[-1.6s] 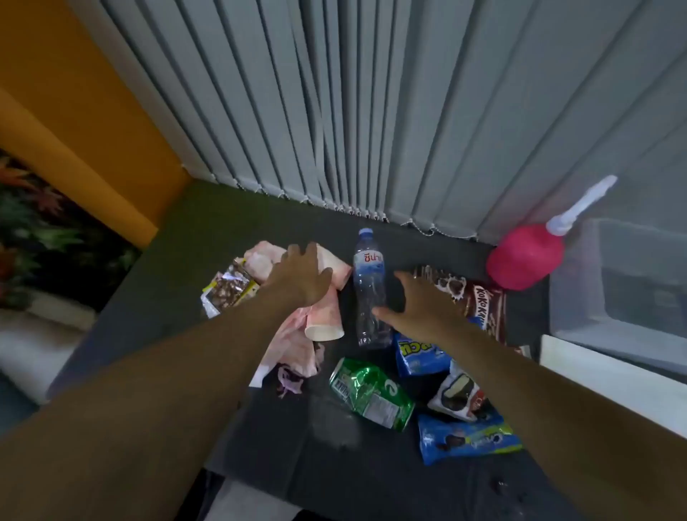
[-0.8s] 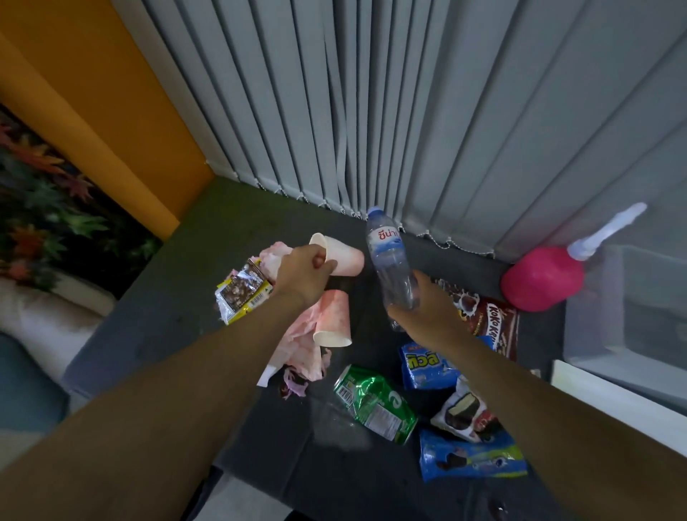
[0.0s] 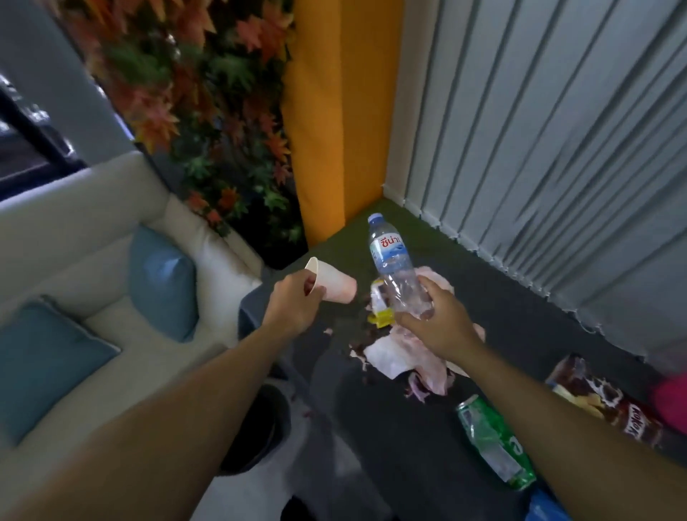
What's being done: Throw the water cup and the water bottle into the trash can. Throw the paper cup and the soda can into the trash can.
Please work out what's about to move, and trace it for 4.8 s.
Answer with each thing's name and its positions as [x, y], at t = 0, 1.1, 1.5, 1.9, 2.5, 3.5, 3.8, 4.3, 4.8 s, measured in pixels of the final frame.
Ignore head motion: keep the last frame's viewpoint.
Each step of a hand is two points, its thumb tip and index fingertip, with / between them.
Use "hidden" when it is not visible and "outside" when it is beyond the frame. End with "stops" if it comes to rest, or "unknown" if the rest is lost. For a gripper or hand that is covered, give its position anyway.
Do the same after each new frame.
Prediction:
pink paper cup: [332, 281] [211, 405] [237, 433] [236, 429] [246, 447] stops
clear plastic water bottle: [397, 269] [214, 359] [231, 394] [226, 397] hidden hidden hidden hidden hidden
left hand: [320, 283]/[315, 280] [157, 400]/[168, 397] [189, 418]/[193, 410] [209, 416]/[211, 412] [190, 377]/[183, 367] [208, 293]/[207, 272] [273, 277]/[271, 252] [401, 285]/[400, 262] [477, 330]/[476, 294]
right hand: [398, 314]/[408, 280] [226, 382]/[237, 368] [238, 410]/[247, 397] [233, 409]/[247, 386] [211, 374]/[226, 353] [238, 297]/[265, 275] [303, 288]/[331, 266] [435, 308]/[457, 291] [516, 353]/[544, 340]

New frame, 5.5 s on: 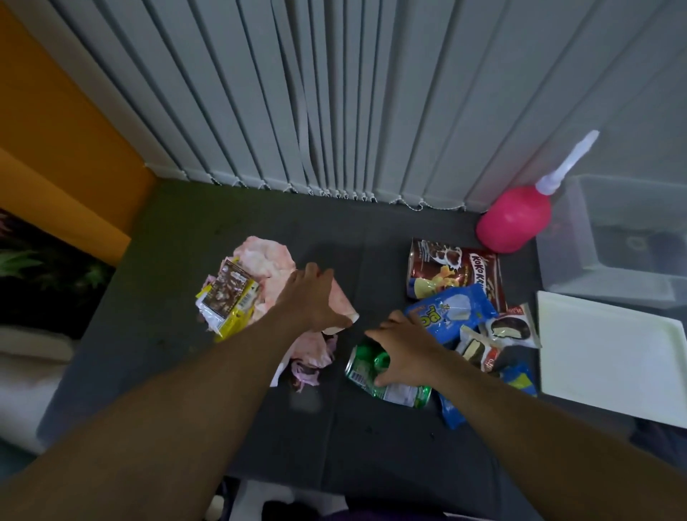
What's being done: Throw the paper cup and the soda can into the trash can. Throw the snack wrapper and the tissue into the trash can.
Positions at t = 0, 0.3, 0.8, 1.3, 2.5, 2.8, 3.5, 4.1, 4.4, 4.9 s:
pink paper cup: [337, 306] [335, 298] [276, 282] [149, 384] [184, 496] [205, 479] [205, 479] [205, 479] [205, 479] hidden
crushed green soda can: [386, 377] [384, 369] [345, 315] [229, 352] [219, 466] [219, 485] stops
left hand: [350, 322]/[329, 270] [349, 310]/[322, 263] [281, 305]/[242, 267] [101, 437]/[38, 414] outside outside outside [40, 430]/[4, 389] [132, 364]/[104, 322] [247, 300]/[227, 264]
right hand: [373, 381]/[368, 333] [375, 370]/[379, 361] [335, 314]/[344, 317] [171, 384]/[171, 374] outside/[130, 499] outside/[121, 498] outside/[24, 470] [84, 439]/[122, 377] [195, 374]/[217, 331] [316, 323]/[335, 279]

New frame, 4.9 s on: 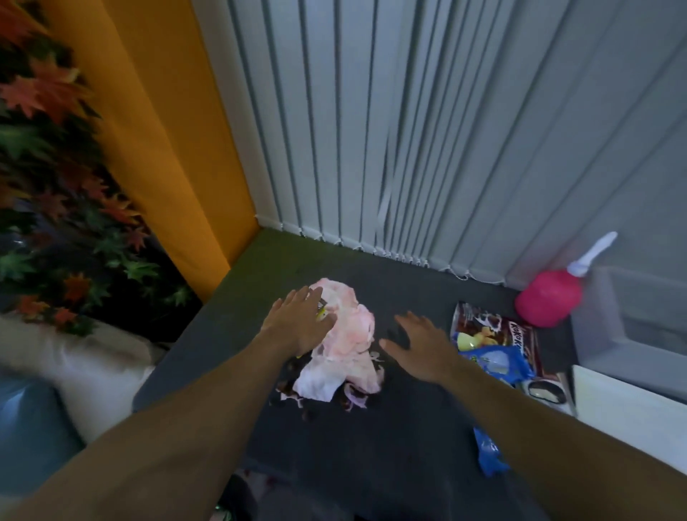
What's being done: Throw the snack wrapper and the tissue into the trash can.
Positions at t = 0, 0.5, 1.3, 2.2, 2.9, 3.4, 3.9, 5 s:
brown and yellow snack wrapper: [321, 310] [321, 310] [321, 310] [321, 310] [308, 315] [299, 320] [274, 310] [256, 311]
crumpled pink tissue: [341, 342] [341, 342] [341, 342] [341, 342] [335, 334] [330, 336] [318, 328] [310, 312]
left hand: [334, 310]/[320, 285] [383, 302]/[369, 273] [419, 305]/[415, 273] [372, 314]/[367, 282] [311, 332]/[292, 294] [301, 338]/[285, 313] [276, 332]/[258, 319] [259, 331]/[242, 313]
right hand: [381, 339]/[396, 313] [418, 329]/[432, 305] [457, 345]/[482, 328] [412, 350]/[442, 332] [339, 344]/[350, 292] [327, 348]/[324, 312] [326, 320]/[329, 317] [322, 323]/[328, 333]

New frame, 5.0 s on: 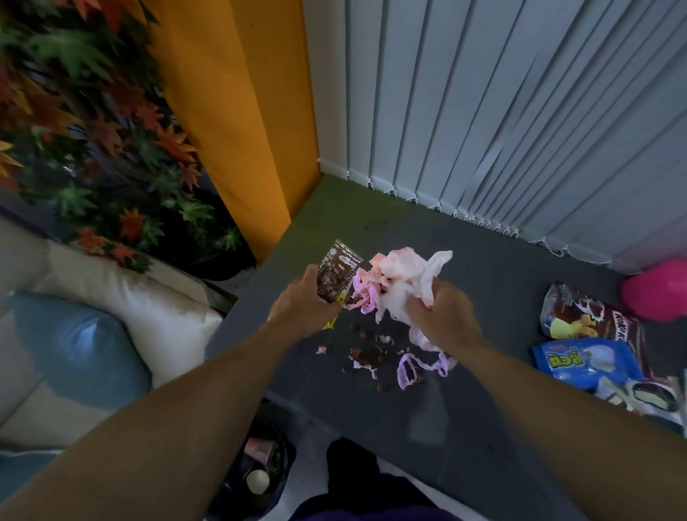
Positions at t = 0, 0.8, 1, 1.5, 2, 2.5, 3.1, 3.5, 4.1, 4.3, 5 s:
brown and yellow snack wrapper: [337, 276] [336, 271] [332, 276] [326, 280] [357, 273] [379, 287] [367, 289] [364, 275] [352, 256] [332, 262] [175, 357]
crumpled pink tissue: [400, 285] [389, 290] [387, 290] [388, 295] [434, 299] [440, 343] [439, 347] [447, 301] [435, 269] [412, 272] [256, 342]
left hand: [343, 300]/[323, 278] [345, 291]/[321, 274] [343, 294]/[317, 278] [336, 297]/[316, 282] [369, 298]/[348, 277] [388, 314]/[369, 291] [377, 314]/[358, 293] [377, 301]/[357, 277] [367, 283]/[343, 262] [345, 292]/[317, 267] [174, 415]/[133, 390]
right hand: [414, 298]/[420, 310] [387, 308]/[394, 271] [373, 308]/[383, 263] [389, 294]/[393, 289] [436, 288]/[448, 297] [432, 366]/[449, 328] [456, 346]/[452, 341] [460, 297]/[464, 296] [443, 259]/[449, 260] [415, 263]/[423, 262] [241, 346]/[248, 337]

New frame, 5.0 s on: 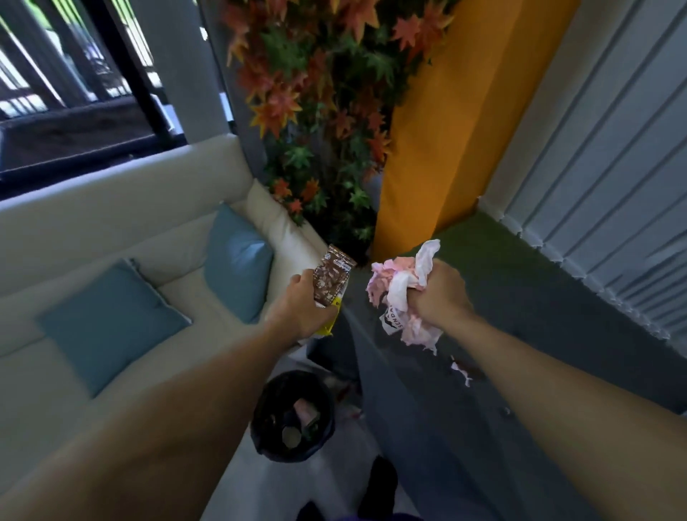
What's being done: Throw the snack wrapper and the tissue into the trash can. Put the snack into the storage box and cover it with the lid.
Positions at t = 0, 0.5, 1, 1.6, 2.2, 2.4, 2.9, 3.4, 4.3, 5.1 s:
brown and yellow snack wrapper: [332, 280] [274, 327] [272, 375] [283, 406] [290, 423] [290, 423] [290, 423] [290, 423] hidden hidden
crumpled pink tissue: [404, 293] [331, 332] [314, 377] [310, 406] [310, 419] [310, 419] [310, 419] [310, 419] [310, 419] hidden
left hand: [338, 307]/[317, 280] [279, 343]/[254, 332] [276, 378]/[254, 377] [287, 406]/[262, 405] [275, 407]/[259, 394] [266, 397]/[253, 382] [253, 343]/[240, 323] [304, 301]/[293, 275] [529, 309]/[518, 274] [686, 353]/outside
right hand: [403, 285]/[408, 283] [325, 319]/[332, 322] [303, 364]/[310, 365] [301, 399]/[304, 391] [291, 401]/[294, 381] [284, 388]/[290, 369] [276, 338]/[290, 317] [335, 308]/[353, 283] [570, 337]/[587, 318] outside

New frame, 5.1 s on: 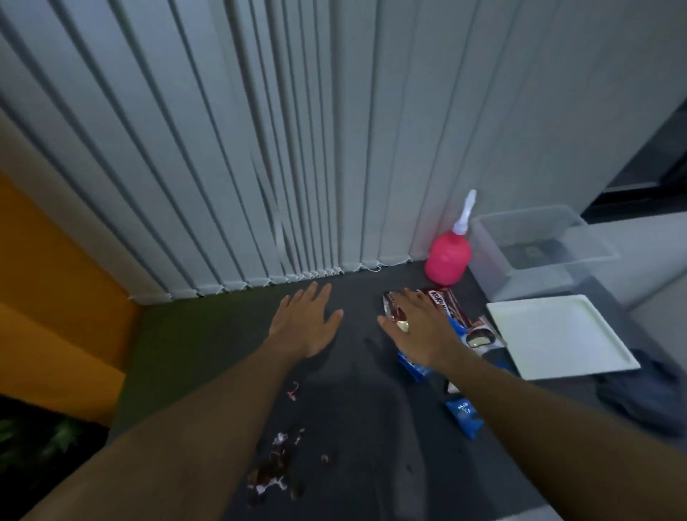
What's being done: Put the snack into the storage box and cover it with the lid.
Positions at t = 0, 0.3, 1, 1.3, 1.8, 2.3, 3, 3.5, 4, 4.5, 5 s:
wide blue snack pack: [424, 354] [424, 354] [424, 354] [444, 335] [441, 335] [448, 298] [477, 271] [516, 248] [497, 255] [496, 255] [529, 227]
narrow blue cookie pack: [468, 414] [468, 414] [468, 414] [464, 412] [462, 414] [477, 372] [511, 318] [549, 247] [539, 243] [541, 248] [564, 249]
left hand: [340, 309]/[327, 281] [382, 304]/[372, 273] [447, 326]/[429, 292] [450, 359]/[432, 320] [444, 361]/[425, 311] [455, 319]/[432, 278] [482, 292]/[457, 256] [525, 269]/[499, 233] [511, 267]/[476, 240] [509, 267]/[476, 240] [539, 239]/[509, 214]
right hand: [381, 316]/[393, 292] [428, 316]/[443, 292] [484, 342]/[486, 319] [500, 397]/[488, 367] [504, 402]/[481, 377] [505, 377]/[497, 351] [531, 329]/[540, 312] [571, 259]/[563, 235] [552, 254]/[539, 238] [543, 262]/[539, 247] [579, 241]/[587, 222]

